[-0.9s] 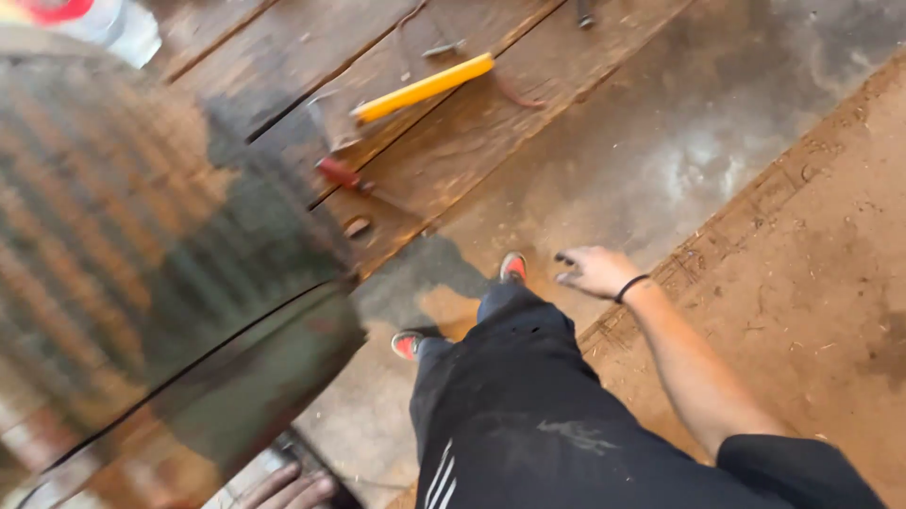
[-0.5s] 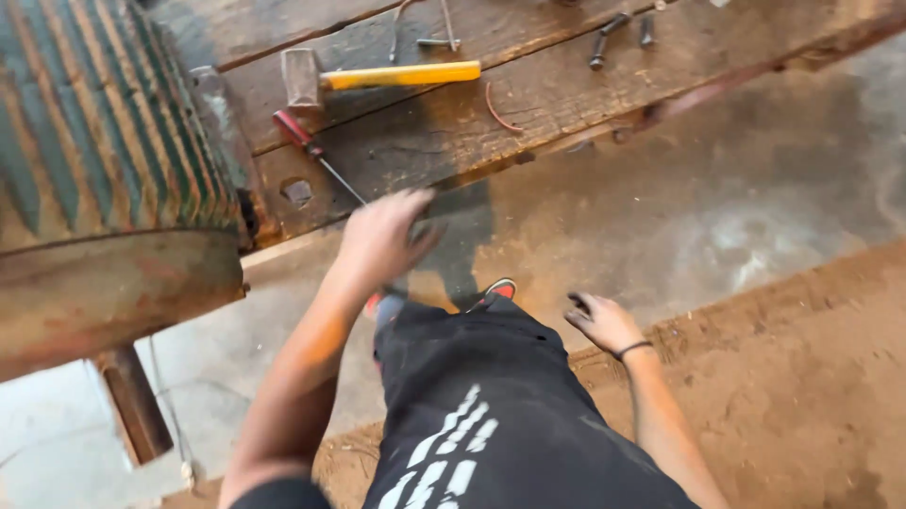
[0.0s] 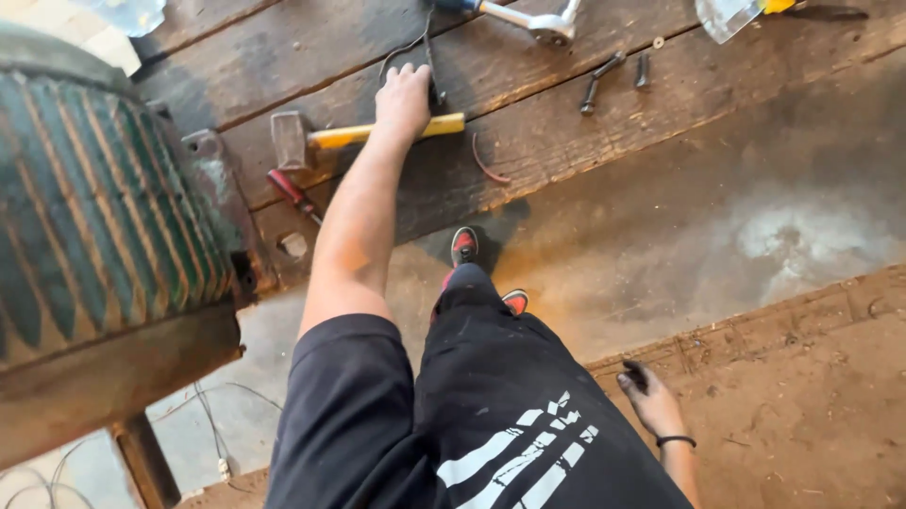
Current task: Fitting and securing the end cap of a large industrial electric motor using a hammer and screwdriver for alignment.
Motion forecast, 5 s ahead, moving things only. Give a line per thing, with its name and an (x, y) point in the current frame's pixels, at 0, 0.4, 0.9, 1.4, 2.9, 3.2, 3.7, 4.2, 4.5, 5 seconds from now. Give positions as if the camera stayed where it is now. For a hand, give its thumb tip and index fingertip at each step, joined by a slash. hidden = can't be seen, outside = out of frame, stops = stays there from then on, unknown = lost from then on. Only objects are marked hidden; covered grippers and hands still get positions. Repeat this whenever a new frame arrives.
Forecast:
dark metal bolt: (433, 96) (408, 167) (383, 449) (231, 415) (135, 413) (136, 413) (145, 407) (155, 401) stops
left hand: (414, 98)/(423, 88) (384, 183)/(392, 174) (362, 450)/(347, 432) (230, 483)/(228, 450) (121, 490)/(151, 464) (126, 488)/(159, 451) (138, 478)/(174, 424) (154, 466)/(184, 419) (143, 472)/(180, 434) (144, 471)/(179, 428)
right hand: (619, 374)/(624, 362) (596, 319)/(598, 302) (405, 450)/(385, 431) (250, 440)/(244, 435) (138, 416)/(146, 412) (130, 422)/(159, 415) (128, 422)/(164, 413) (159, 399)/(180, 390) (162, 398)/(185, 414) (155, 404)/(179, 406)

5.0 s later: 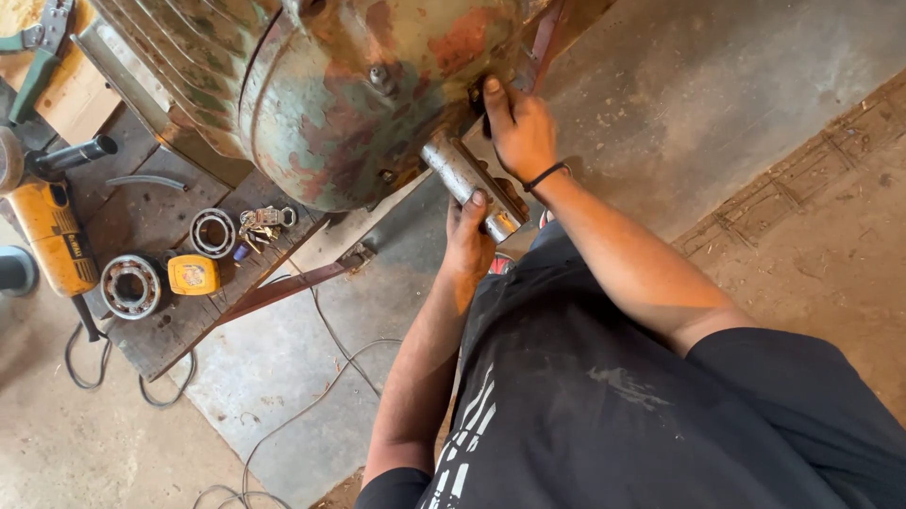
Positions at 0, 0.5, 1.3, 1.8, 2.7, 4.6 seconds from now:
right hand: (486, 84)/(493, 112) (484, 89)/(484, 92) (487, 83)/(493, 126) (477, 87)/(478, 119) (481, 86)/(493, 118) outside

